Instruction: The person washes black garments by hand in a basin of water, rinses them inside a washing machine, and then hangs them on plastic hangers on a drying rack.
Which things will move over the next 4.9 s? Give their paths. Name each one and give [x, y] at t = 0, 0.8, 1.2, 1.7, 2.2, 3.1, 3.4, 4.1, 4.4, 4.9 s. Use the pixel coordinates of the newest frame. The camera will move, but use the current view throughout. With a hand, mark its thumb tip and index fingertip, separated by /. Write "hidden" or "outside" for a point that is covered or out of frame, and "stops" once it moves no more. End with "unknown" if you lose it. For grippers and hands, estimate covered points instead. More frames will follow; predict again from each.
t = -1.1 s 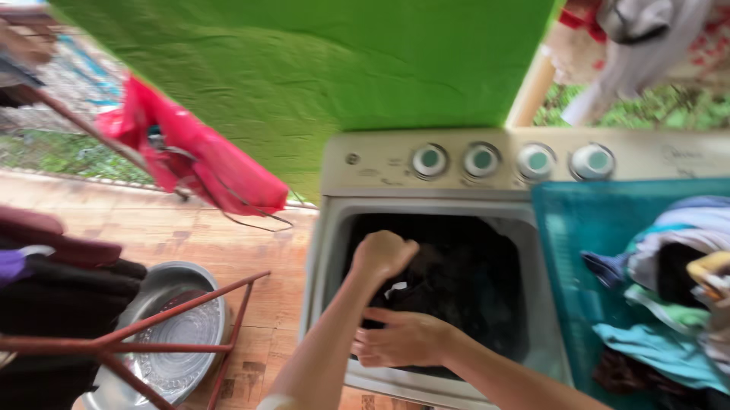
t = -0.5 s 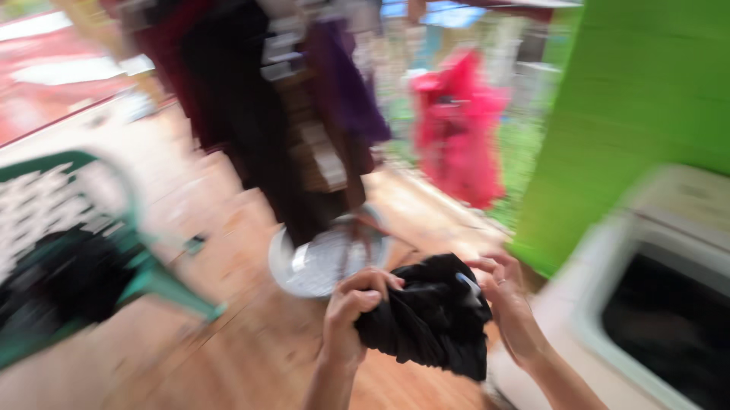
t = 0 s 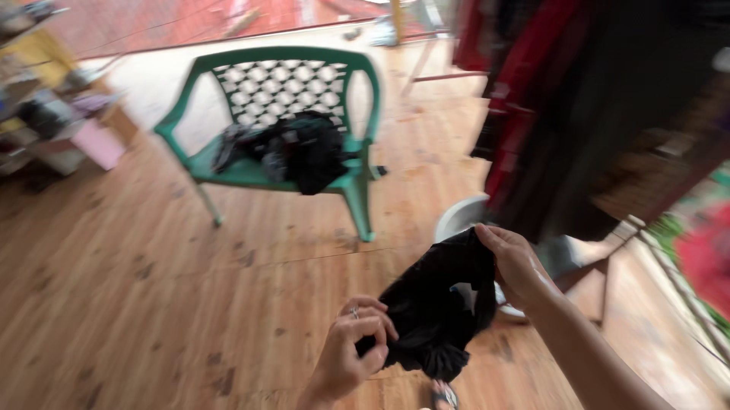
black T-shirt with small white logo: [439, 303] [274, 175] [236, 107] [280, 155] [260, 97] [146, 42] [139, 33] outside [187, 2] [235, 47]
black plastic hanger: hidden hidden hidden hidden hidden [232, 143] [242, 150] outside outside [252, 16]
left hand: [382, 350]/[375, 349] [246, 212]/[241, 216] [246, 193]/[255, 193] [229, 107]/[235, 95] [243, 76]/[240, 84] [135, 43]/[135, 37] [129, 35]/[129, 32] outside outside [203, 11]/[213, 12]
right hand: [480, 225]/[465, 235] [268, 84]/[261, 94] [223, 38]/[211, 52] [347, 143]/[349, 149] [269, 98]/[265, 101] [240, 142]/[248, 149] [246, 150]/[261, 155] [270, 4]/[260, 13] outside [255, 21]/[263, 24]

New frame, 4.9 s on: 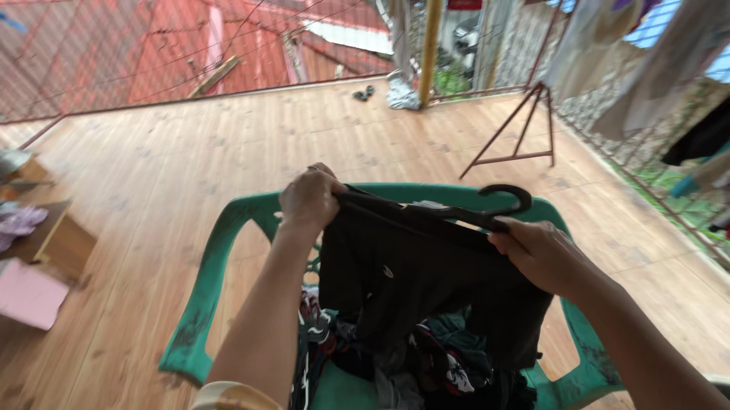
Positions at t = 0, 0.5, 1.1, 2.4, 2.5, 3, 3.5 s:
black T-shirt with small white logo: [428, 279] [497, 312] outside outside outside outside hidden
black plastic hanger: [468, 216] [559, 246] outside hidden hidden hidden hidden
left hand: [327, 195]/[346, 192] [493, 248]/[498, 224] outside outside outside unknown
right hand: [489, 233]/[491, 229] [587, 273]/[594, 280] outside unknown

